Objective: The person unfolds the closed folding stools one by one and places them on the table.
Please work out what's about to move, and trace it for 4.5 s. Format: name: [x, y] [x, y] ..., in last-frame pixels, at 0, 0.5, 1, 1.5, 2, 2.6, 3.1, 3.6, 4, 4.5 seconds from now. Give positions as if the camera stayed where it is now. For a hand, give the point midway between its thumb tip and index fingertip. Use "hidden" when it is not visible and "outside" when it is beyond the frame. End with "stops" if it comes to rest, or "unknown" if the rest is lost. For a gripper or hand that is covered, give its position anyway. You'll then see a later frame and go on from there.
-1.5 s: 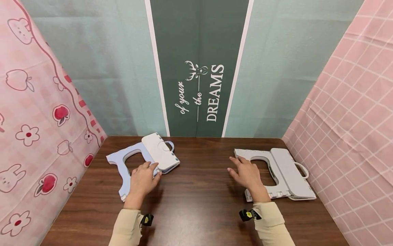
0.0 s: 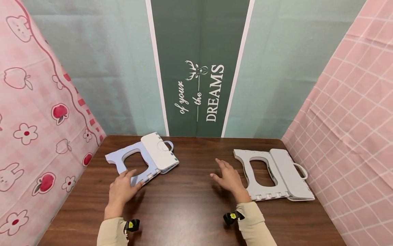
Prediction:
left hand: [140, 178] [136, 179] [132, 180] [131, 180] [130, 181] [129, 184] [129, 189] [128, 192] stops
right hand: [218, 168] [212, 168] [203, 166] [195, 165] [189, 165] [184, 164] [180, 163] [177, 165] [177, 164] [178, 168]

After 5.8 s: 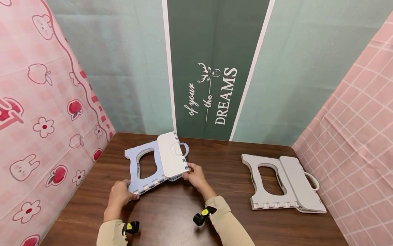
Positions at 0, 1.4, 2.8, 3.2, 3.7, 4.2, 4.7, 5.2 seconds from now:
blue and white folding stool: [158, 161] [162, 160] [166, 156] [168, 155] [169, 154] [169, 152] [169, 149] [168, 148]
left hand: [135, 193] [136, 190] [146, 190] [150, 190] [153, 190] [156, 190] [159, 188] [161, 188]
right hand: [187, 172] [185, 170] [183, 166] [182, 165] [180, 163] [176, 160] [174, 157] [170, 153]

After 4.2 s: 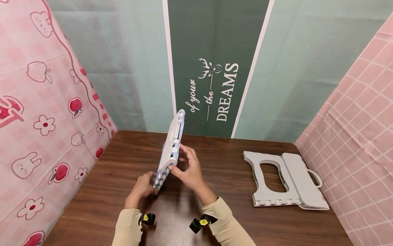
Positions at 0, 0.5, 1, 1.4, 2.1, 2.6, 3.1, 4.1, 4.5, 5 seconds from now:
blue and white folding stool: [171, 149] [170, 147] [169, 145] [168, 144] [166, 143] stops
left hand: [158, 187] [161, 186] [163, 185] [163, 185] [163, 185] [164, 185] [164, 182] [164, 174] stops
right hand: [177, 157] [175, 153] [171, 150] [167, 148] [163, 146] stops

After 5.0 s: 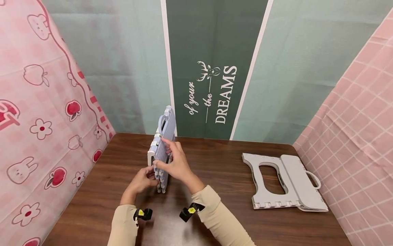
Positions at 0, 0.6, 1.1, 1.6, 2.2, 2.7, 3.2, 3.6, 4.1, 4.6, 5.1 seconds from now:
right hand: [161, 151] [166, 159] [168, 166] [168, 170] [164, 176] [165, 177] [165, 177] [165, 177] [167, 179] [170, 178] [174, 177]

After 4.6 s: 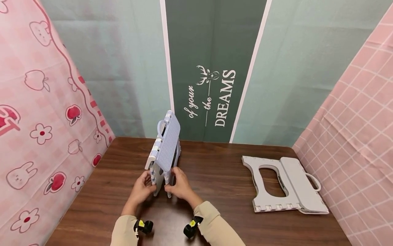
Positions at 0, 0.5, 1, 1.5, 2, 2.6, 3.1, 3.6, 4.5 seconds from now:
left hand: [157, 183] [157, 182] [155, 182] [155, 181] [153, 181] [152, 179] [151, 178] stops
right hand: [170, 182] [174, 181] [176, 181] [178, 180] stops

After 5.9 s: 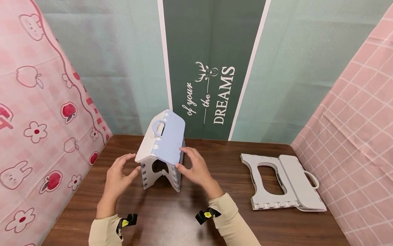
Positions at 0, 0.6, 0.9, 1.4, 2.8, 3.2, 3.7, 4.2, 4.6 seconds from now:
left hand: [139, 164] [147, 159] [151, 156] [154, 154] [154, 156] stops
right hand: [181, 158] [174, 155] [169, 155] [164, 154] stops

